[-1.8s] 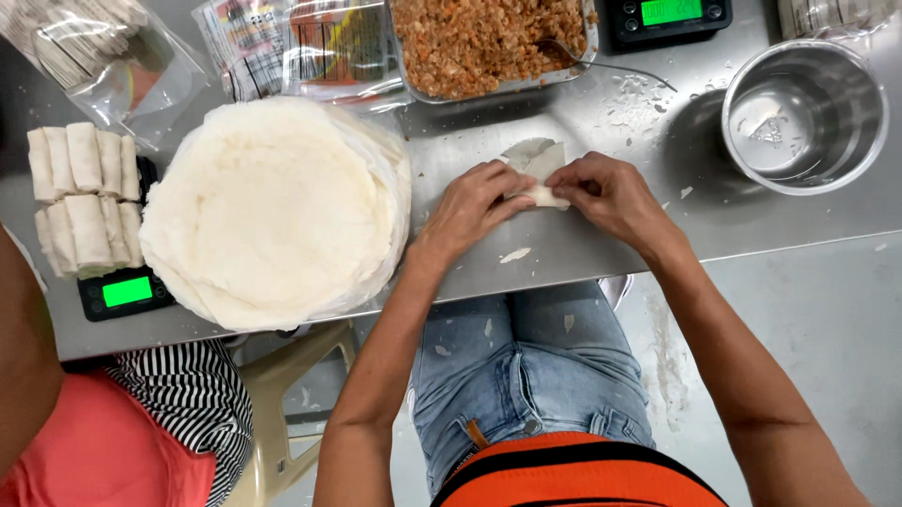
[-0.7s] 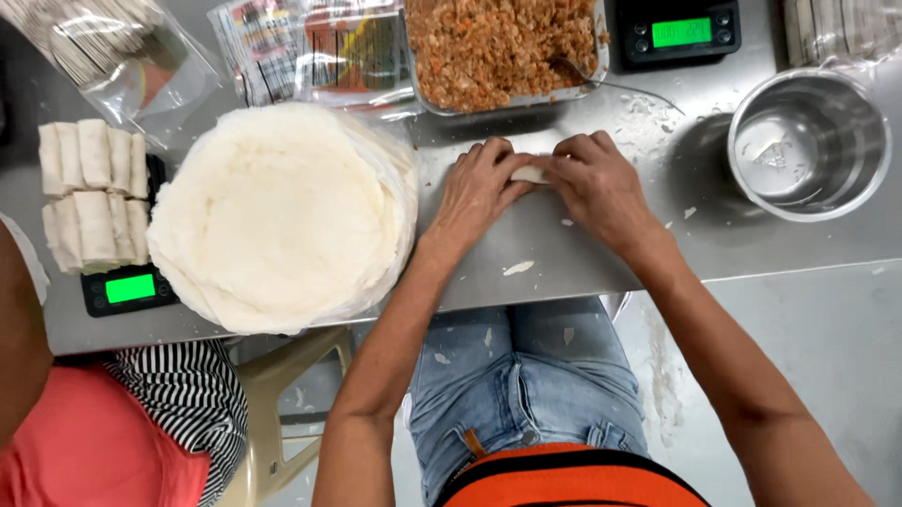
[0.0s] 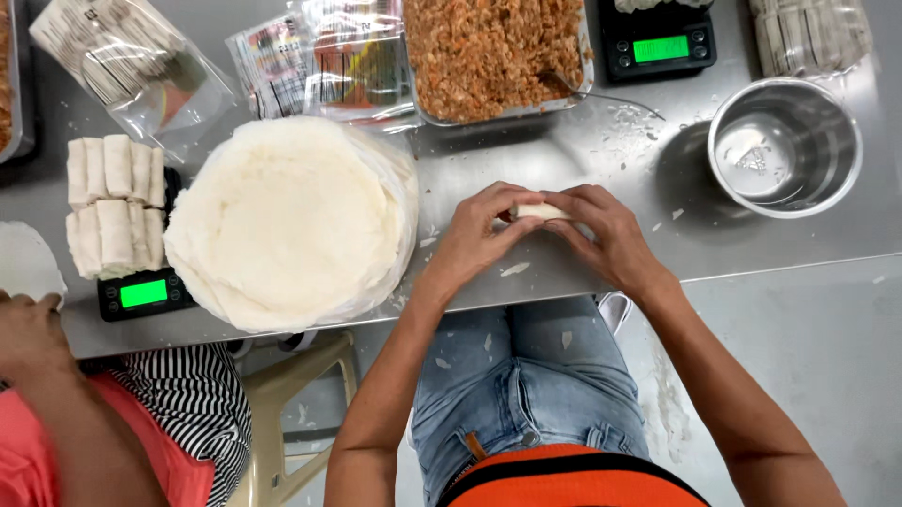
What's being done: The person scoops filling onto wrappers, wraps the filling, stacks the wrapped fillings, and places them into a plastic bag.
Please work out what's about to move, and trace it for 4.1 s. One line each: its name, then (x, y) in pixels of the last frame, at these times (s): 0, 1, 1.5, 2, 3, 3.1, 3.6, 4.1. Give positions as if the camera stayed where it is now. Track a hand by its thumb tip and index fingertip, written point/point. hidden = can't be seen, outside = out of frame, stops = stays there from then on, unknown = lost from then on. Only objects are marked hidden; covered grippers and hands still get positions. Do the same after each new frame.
white spring roll: (541, 211) outside stops
printed clear plastic bag: (352, 68) (352, 68) (312, 43) (371, 109) (564, 219) (546, 238) (534, 230) (564, 233)
left hand: (541, 221)/(547, 192) (314, 33)/(300, 54) (261, 47)/(272, 55) (279, 151)/(286, 125) (548, 258)/(556, 236) (565, 267)/(580, 246) (581, 310)/(608, 290) (483, 222)/(484, 208)
right hand: (546, 228)/(539, 199) outside (475, 169)/(467, 169) (416, 176)/(407, 164) (557, 281)/(536, 243) (546, 286)/(527, 243) (543, 217)/(510, 158) (588, 253)/(556, 222)

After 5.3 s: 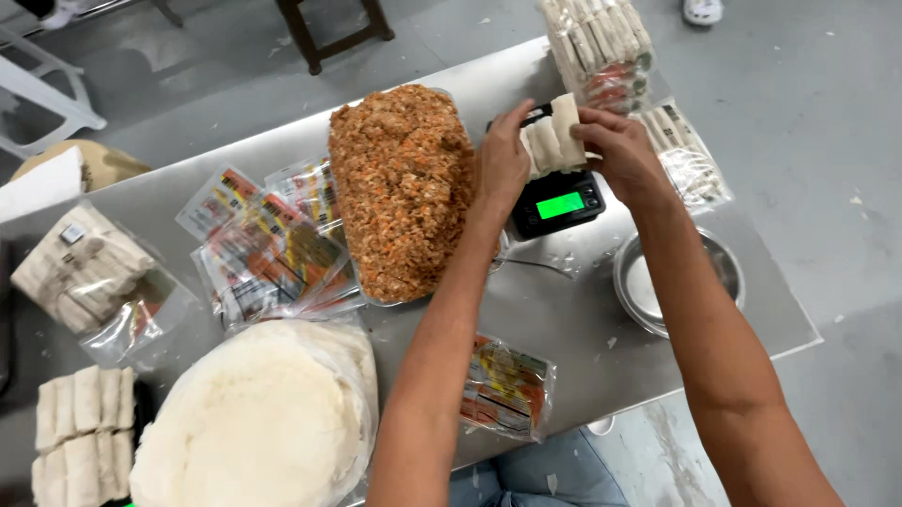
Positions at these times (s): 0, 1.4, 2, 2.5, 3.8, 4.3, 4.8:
white spring roll: (568, 128) (571, 196) (523, 205) hidden hidden hidden hidden
bunch of white spring rolls: hidden (526, 210) (514, 209) (516, 201) (519, 214) (529, 210) (490, 232)
left hand: (519, 134)/(529, 100) (526, 205)/(528, 190) (532, 215)/(528, 203) (526, 191)/(526, 181) (546, 189)/(544, 175) (548, 206)/(542, 189) (502, 219)/(498, 212)
right hand: (570, 130)/(570, 109) (569, 205)/(577, 167) (529, 228)/(533, 194) (557, 166)/(561, 140) (586, 157)/(583, 135) (566, 207)/(566, 179) (542, 163)/(542, 157)

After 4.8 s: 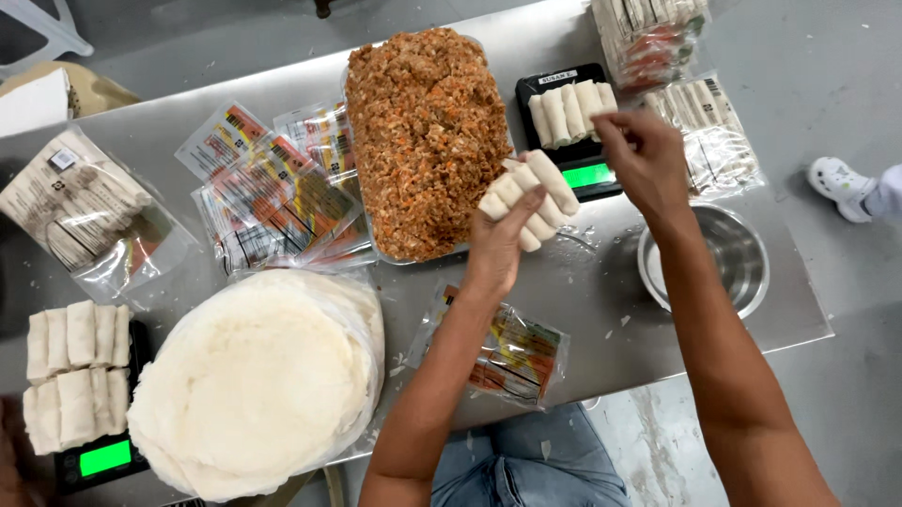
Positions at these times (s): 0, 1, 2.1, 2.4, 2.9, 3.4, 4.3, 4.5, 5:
printed clear plastic bag: (505, 349) (505, 349) (475, 348) (464, 336) (447, 355) (452, 360) (446, 346) (447, 347) (455, 360)
bunch of white spring rolls: (528, 199) (550, 249) (678, 381) (558, 394) (530, 428) (536, 437) (520, 443) (519, 443) (529, 434)
left hand: (544, 186)/(538, 179) (568, 260)/(549, 210) (583, 396)/(554, 333) (541, 380)/(542, 340) (529, 373)/(538, 365) (524, 412)/(533, 400) (490, 395)/(515, 384) (498, 385)/(513, 384) (507, 420)/(511, 408)
right hand: (588, 131)/(588, 124) (574, 273)/(589, 214) (674, 406)/(720, 383) (551, 419)/(568, 379) (533, 447)/(540, 401) (532, 449)/(540, 403) (533, 463)/(529, 422) (533, 464)/(529, 423) (534, 451)/(542, 403)

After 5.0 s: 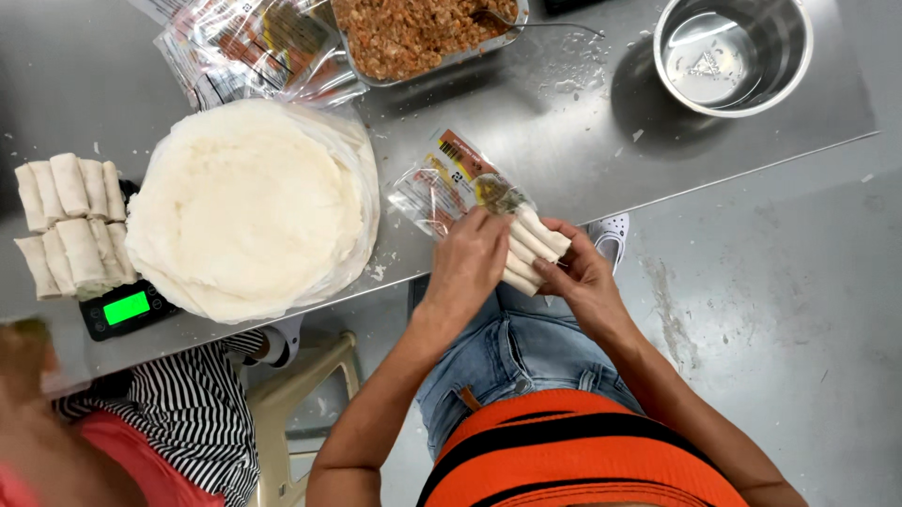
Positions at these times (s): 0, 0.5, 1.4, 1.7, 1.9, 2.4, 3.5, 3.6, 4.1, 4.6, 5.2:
printed clear plastic bag: (454, 190) (523, 143) (507, 117) (529, 128) (474, 158) (455, 195) (458, 186) (446, 170) (423, 136) (448, 165) (456, 174)
bunch of white spring rolls: (533, 249) (552, 189) (496, 91) (504, 111) (438, 157) (409, 192) (419, 185) (403, 173) (386, 152) (411, 181) (419, 176)
white spring roll: hidden hidden hidden hidden hidden outside outside outside (607, 128) (469, 128) hidden
left hand: (509, 238)/(513, 226) (569, 230)/(571, 222) (571, 236)/(566, 207) (489, 227)/(456, 172) (401, 153)/(421, 130) (339, 199)/(391, 148) (357, 188)/(403, 145) (341, 181)/(388, 125) (314, 179)/(356, 111) (352, 198)/(373, 148) (350, 187)/(383, 140)
right hand: (537, 263)/(545, 220) (568, 218)/(579, 175) (509, 174)/(499, 154) (530, 147)/(535, 76) (491, 199)/(467, 162) outside outside outside (652, 128)/(644, 105) (513, 151)/(506, 126) (591, 142)/(544, 116)

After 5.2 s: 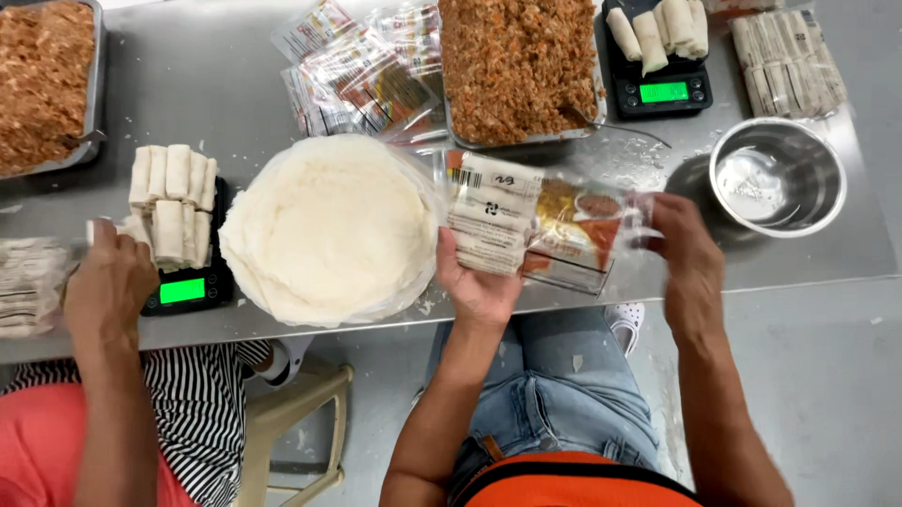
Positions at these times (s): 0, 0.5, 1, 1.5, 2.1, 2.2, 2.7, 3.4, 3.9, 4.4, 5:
printed clear plastic bag: (538, 225) (583, 246) (580, 268) stops
bunch of white spring rolls: (492, 223) (545, 247) (553, 245) stops
bunch of white spring rolls: hidden hidden hidden hidden hidden hidden (684, 30) (665, 91) (617, 121) (619, 114) (602, 150)
left hand: (439, 218)/(472, 186) (470, 207)/(520, 194) (585, 321)/(597, 323) (580, 338)/(587, 368) (623, 48)/(635, 32) (624, 47)/(630, 40) (696, 33)/(698, 26) (679, 106)/(672, 84) (639, 97)/(648, 85) (646, 103)/(639, 72) (627, 130)/(623, 101)
right hand: (678, 220)/(630, 193) (645, 224)/(626, 204) (592, 292)/(594, 246) (573, 282)/(559, 232) (654, 29)/(673, 12) (669, 18)/(674, 15) (806, 5)/outside (668, 120)/(695, 68) (646, 48)/(661, 23) (694, 100)/(697, 71) (657, 143)/(669, 103)

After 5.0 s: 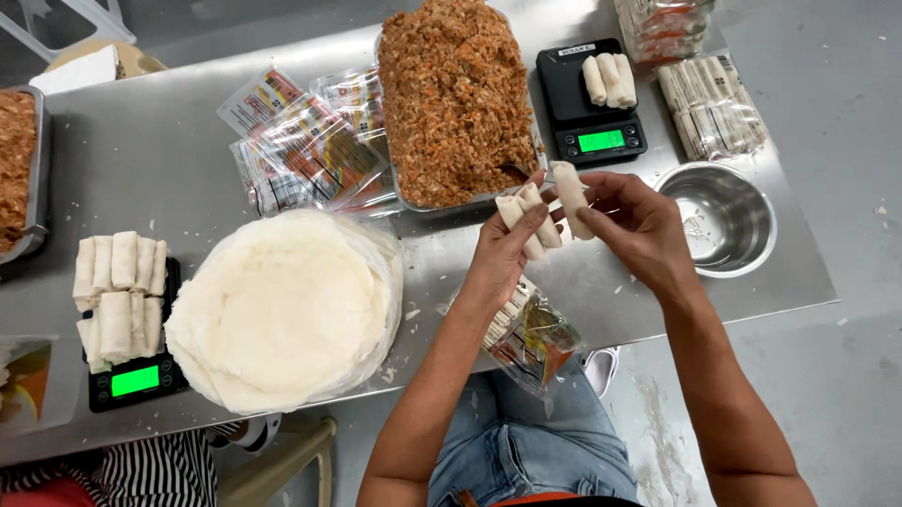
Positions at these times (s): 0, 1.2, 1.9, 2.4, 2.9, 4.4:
bunch of white spring rolls: (528, 221) (482, 231) (524, 264) (512, 249) (532, 235) (509, 233)
white spring roll: hidden hidden (605, 84) (605, 84) (605, 84) (576, 133)
left hand: (547, 204)/(544, 174) (493, 216)/(494, 191) (544, 251)/(539, 243) (520, 238)/(529, 226) (543, 228)/(543, 230) (518, 233)/(517, 224)
right hand: (573, 218)/(580, 181) (637, 144)/(629, 116) (549, 248)/(551, 235) (595, 108)/(600, 94) (585, 212)/(571, 192) (593, 150)/(595, 112)

